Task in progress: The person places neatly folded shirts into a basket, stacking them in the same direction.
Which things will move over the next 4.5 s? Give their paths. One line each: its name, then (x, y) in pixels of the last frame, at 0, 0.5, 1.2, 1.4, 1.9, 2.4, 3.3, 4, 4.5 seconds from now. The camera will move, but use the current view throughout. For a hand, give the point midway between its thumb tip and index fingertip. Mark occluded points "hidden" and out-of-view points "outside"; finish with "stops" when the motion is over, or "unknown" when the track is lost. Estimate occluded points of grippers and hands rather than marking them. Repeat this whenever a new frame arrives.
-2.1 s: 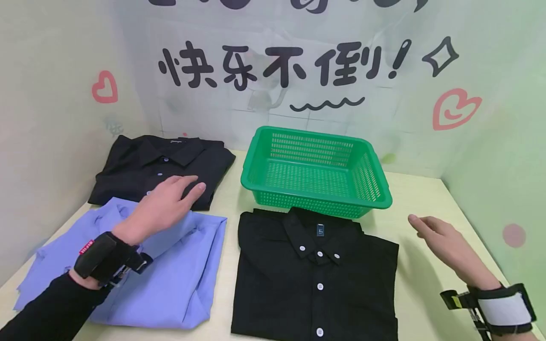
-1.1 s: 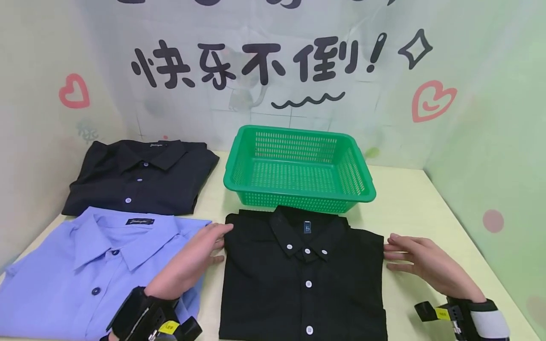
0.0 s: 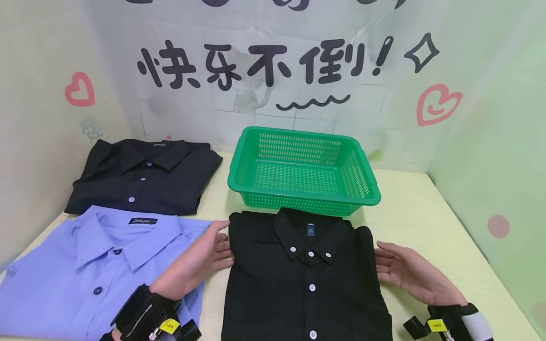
black shirt with button-down collar: (308, 281) (307, 285) (305, 287) (305, 291) (305, 291) (305, 291) (304, 289) (301, 285) (306, 263)
left hand: (229, 228) (241, 228) (246, 230) (251, 238) (249, 238) (249, 238) (247, 237) (239, 232) (242, 208)
right hand: (363, 242) (354, 245) (342, 255) (342, 258) (343, 259) (342, 259) (343, 257) (350, 249) (356, 232)

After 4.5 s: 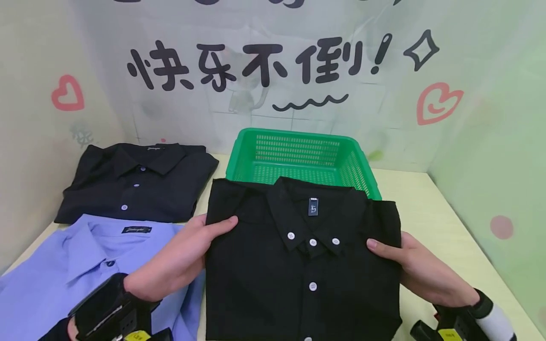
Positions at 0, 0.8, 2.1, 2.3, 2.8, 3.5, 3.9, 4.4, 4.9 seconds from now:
black shirt with button-down collar: (306, 272) (307, 204) (300, 169) (301, 166) (300, 170) (297, 177) stops
left hand: (238, 215) (251, 163) (249, 139) (248, 135) (251, 140) (261, 136) (249, 134) (210, 171) (140, 217)
right hand: (358, 237) (348, 185) (333, 156) (334, 153) (335, 155) (332, 150) (325, 146) (318, 202) (296, 243)

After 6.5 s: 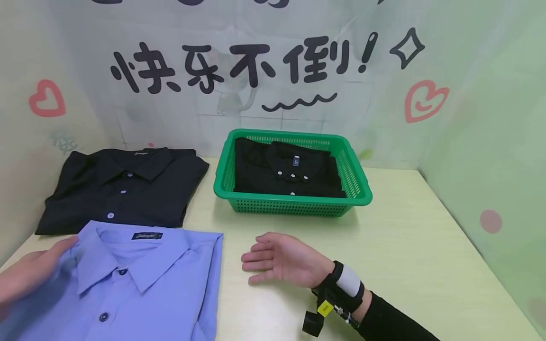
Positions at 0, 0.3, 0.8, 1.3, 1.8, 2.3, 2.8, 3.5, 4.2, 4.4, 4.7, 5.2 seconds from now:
light blue folded shirt: hidden (148, 296) (166, 294) (196, 293) (212, 288) (210, 290) (211, 290) (216, 284) (236, 257) (245, 247) (255, 232) (276, 202)
right hand: (250, 243) (251, 244) (246, 245) (244, 243) (255, 239) (255, 236) (255, 235) (261, 229) (280, 209) (288, 200) (298, 189) (315, 164)

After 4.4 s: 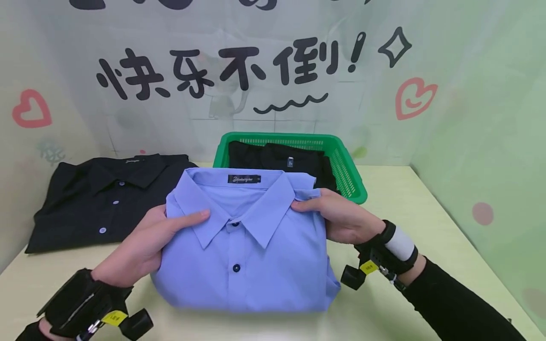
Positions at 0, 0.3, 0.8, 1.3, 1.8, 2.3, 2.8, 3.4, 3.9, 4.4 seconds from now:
light blue folded shirt: (242, 253) (252, 237) (273, 205) (290, 184) (297, 166) (292, 171) (287, 177) stops
left hand: (202, 204) (213, 191) (230, 165) (240, 148) (241, 136) (244, 139) (247, 147) (245, 128) (231, 131) (206, 155)
right hand: (284, 202) (294, 191) (309, 165) (323, 150) (331, 136) (322, 143) (313, 157) (317, 129) (311, 139) (300, 155)

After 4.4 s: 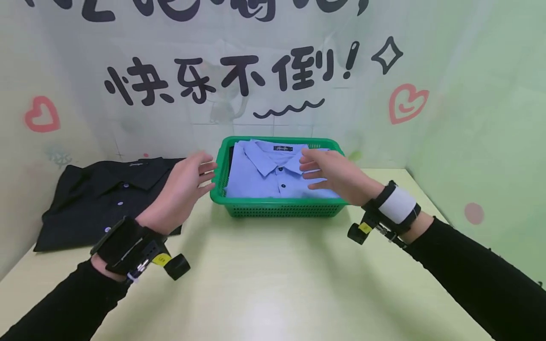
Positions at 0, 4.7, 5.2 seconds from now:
charcoal folded shirt with wide collar: (119, 203) (137, 227) (136, 228)
right hand: (297, 156) (207, 222) (200, 226)

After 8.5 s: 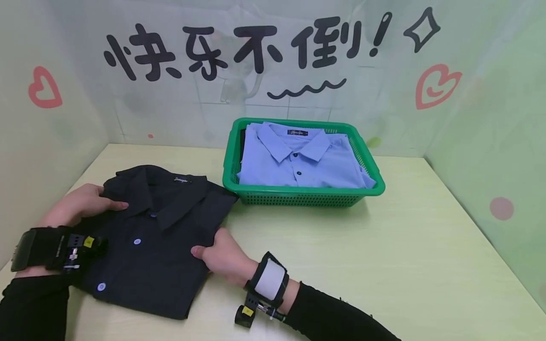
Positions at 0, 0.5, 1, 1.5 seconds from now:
charcoal folded shirt with wide collar: (145, 240) (139, 236) (133, 222) (141, 200)
right hand: (197, 240) (189, 233) (189, 224) (203, 207)

